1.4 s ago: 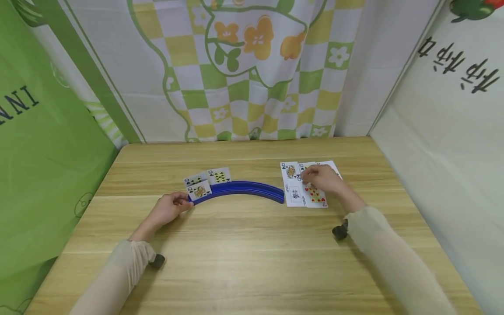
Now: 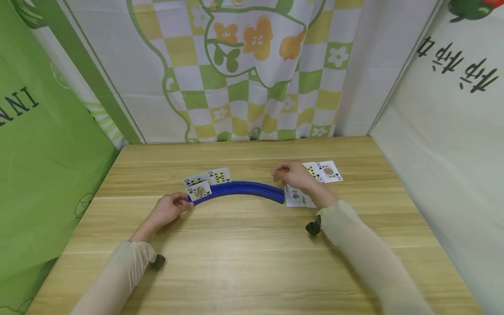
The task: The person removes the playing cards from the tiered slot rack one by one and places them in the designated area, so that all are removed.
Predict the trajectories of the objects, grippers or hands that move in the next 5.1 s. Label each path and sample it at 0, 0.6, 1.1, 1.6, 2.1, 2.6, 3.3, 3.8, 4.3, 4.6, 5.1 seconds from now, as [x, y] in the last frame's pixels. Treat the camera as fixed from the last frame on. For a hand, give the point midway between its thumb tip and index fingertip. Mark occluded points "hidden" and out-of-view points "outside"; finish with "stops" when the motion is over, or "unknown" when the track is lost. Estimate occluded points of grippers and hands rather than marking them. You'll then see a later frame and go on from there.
nine of clubs playing card: [219, 177] [219, 177] [219, 177] [219, 177] [219, 177] [219, 177] [220, 177] [219, 177] [224, 175] [228, 175] [238, 177]
right hand: [277, 173] [267, 174] [259, 174] [251, 171] [245, 172] [240, 172] [233, 170] [232, 171] [234, 165] [237, 165] [247, 166]

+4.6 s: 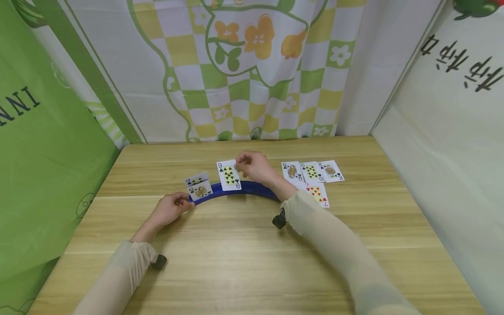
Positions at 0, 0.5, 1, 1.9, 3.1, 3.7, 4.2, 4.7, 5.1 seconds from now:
nine of clubs playing card: [229, 175] [239, 176] [249, 176] [267, 174] [292, 172] [303, 172] [314, 174] [324, 177] [330, 180]
right hand: [238, 165] [248, 166] [259, 164] [277, 162] [302, 161] [314, 162] [325, 162] [334, 166] [339, 169]

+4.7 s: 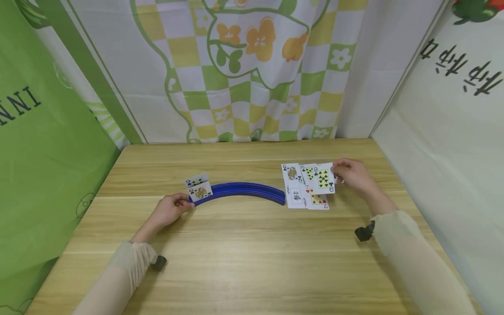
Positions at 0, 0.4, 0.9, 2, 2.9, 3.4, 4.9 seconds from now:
nine of clubs playing card: [324, 179] [330, 182] [336, 188] [337, 197] stops
right hand: [334, 168] [339, 171] [345, 176] [349, 188] [336, 182] [326, 179] [296, 178]

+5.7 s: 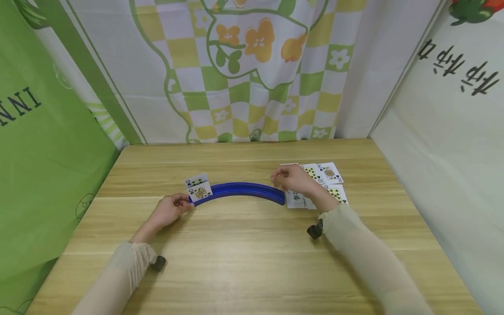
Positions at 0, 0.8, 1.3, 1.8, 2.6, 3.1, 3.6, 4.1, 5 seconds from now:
right hand: [275, 178] [260, 179] [250, 180] [244, 181] [234, 182] [227, 183] [220, 183] [217, 184] [212, 185]

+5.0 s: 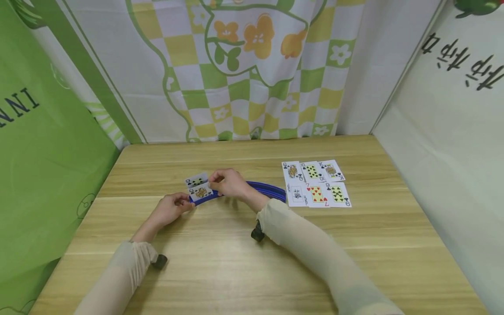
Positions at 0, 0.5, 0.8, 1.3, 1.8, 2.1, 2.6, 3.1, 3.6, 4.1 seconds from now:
queen of spades playing card: [201, 192] [203, 190] [205, 192] [212, 195] [221, 195] [226, 195] [237, 196] [247, 196] [257, 196] [268, 198]
right hand: [212, 184] [214, 181] [215, 180] [221, 182] [229, 183] [234, 183] [246, 183] [257, 183] [266, 183] [278, 184]

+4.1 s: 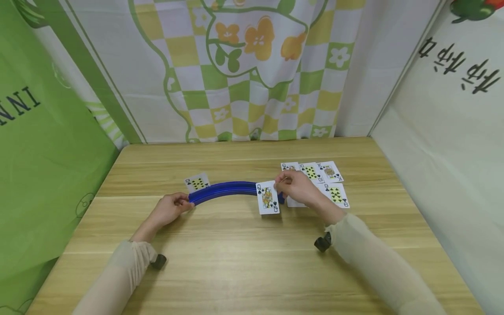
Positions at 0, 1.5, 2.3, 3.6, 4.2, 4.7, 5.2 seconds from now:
queen of spades playing card: [268, 198] [297, 217] [297, 222] stops
right hand: [278, 185] [306, 203] [310, 209] [296, 194] [282, 189] [274, 185] [266, 182]

